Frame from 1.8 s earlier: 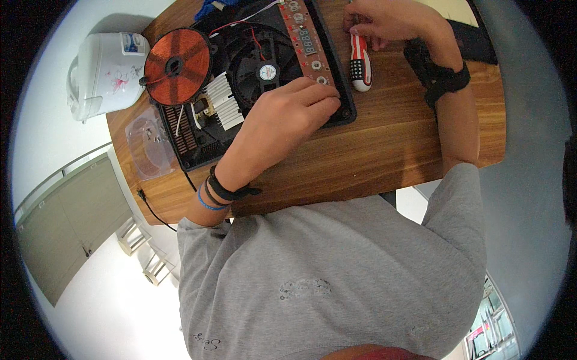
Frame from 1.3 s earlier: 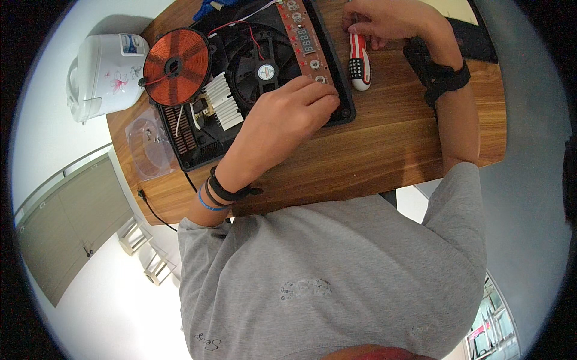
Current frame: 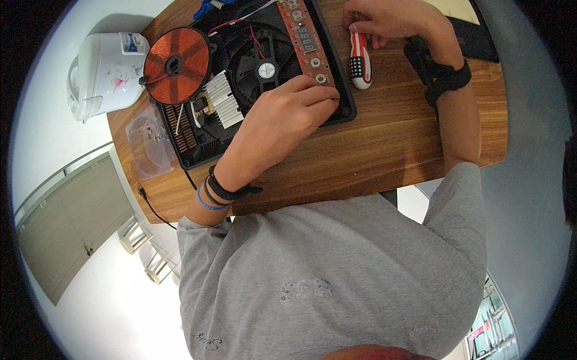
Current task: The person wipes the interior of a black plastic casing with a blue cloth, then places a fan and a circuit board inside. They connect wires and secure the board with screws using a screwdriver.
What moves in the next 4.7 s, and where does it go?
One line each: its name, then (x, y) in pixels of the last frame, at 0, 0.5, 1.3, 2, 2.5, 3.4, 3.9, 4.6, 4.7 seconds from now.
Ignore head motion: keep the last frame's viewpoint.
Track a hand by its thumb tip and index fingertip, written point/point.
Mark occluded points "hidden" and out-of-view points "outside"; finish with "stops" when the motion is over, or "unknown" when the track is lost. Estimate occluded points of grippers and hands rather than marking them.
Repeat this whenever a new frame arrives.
red and white flag-pattern screwdriver: (357, 42) (357, 42) (357, 41) (367, 28) (434, 54) (374, 97) (377, 93) (382, 93) (382, 93)
left hand: (325, 117)/(329, 106) (325, 115)/(329, 105) (323, 112)/(329, 101) (291, 131)/(315, 106) (303, 130)/(322, 97) stops
right hand: (353, 29)/(363, 33) (353, 30)/(359, 30) (356, 27)/(358, 27) (364, 39)/(359, 16) (434, 63)/(430, 41) (396, 100)/(391, 83) (395, 93)/(396, 83) (406, 101)/(394, 75) (407, 99)/(394, 75)

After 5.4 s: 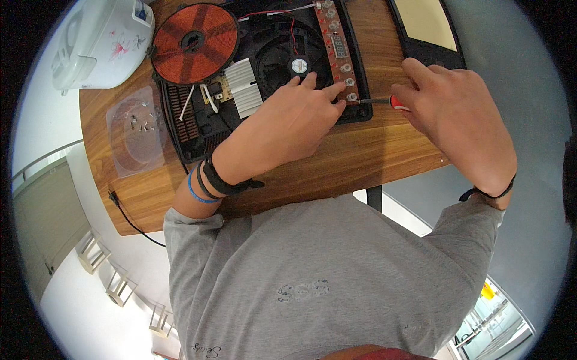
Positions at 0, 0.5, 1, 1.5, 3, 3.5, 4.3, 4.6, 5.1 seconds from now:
red and white flag-pattern screwdriver: (398, 103) (398, 102) (398, 103) (413, 102) (419, 95) (411, 100) (403, 99) (400, 99) (392, 96)
left hand: (320, 125)/(338, 101) (319, 124)/(338, 99) (320, 124)/(340, 99) (338, 99)/(345, 82) (326, 100)/(335, 76) (326, 128)/(338, 98) stops
right hand: (415, 109)/(407, 90) (416, 111)/(405, 88) (417, 110)/(407, 88) (431, 115)/(421, 84) (435, 110)/(423, 77) (428, 109)/(418, 84) (420, 107)/(409, 83) (416, 105)/(404, 79) (403, 106)/(400, 81)

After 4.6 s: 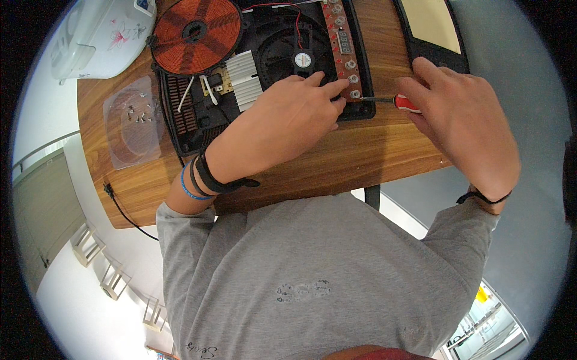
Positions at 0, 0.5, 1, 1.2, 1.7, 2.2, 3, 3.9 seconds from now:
red and white flag-pattern screwdriver: (404, 103) (398, 101) (399, 85) (398, 88) (397, 87) (399, 98) (399, 96) (405, 90)
left hand: (330, 124)/(339, 98) (332, 125)/(340, 99) (329, 124)/(338, 98) (328, 124)/(337, 97) (321, 126)/(336, 97) stops
right hand: (419, 109)/(409, 84) (408, 110)/(407, 87) (421, 97)/(420, 60) (426, 93)/(425, 57) (414, 102)/(415, 59) (416, 113)/(417, 77) (426, 114)/(417, 72) (421, 92)/(431, 61)

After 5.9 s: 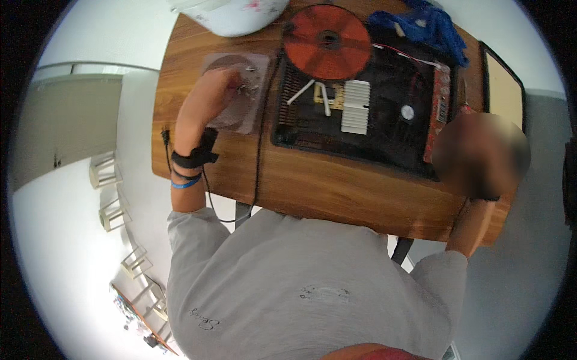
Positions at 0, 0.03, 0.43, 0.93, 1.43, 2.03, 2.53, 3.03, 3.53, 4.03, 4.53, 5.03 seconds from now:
left hand: (232, 88)/(238, 83) (232, 88)/(238, 83) (234, 89)/(242, 82) (232, 91)/(239, 86) (278, 74)/(287, 68) (312, 82)/(311, 75) (314, 88)/(320, 76) (284, 32)/(276, 30) (297, 39)/(289, 44) (294, 44)/(285, 46) (295, 31)/(294, 42) (313, 34)/(313, 39)
right hand: (458, 141)/(459, 123) (457, 142)/(459, 123) (451, 132)/(454, 120) (449, 131)/(453, 119) (449, 131)/(455, 119) (447, 130)/(454, 121) (448, 130)/(454, 119) (447, 128)/(453, 119) (454, 119)/(456, 110) (374, 80)/(365, 33) (360, 75)/(345, 20) (343, 64)/(323, 2)

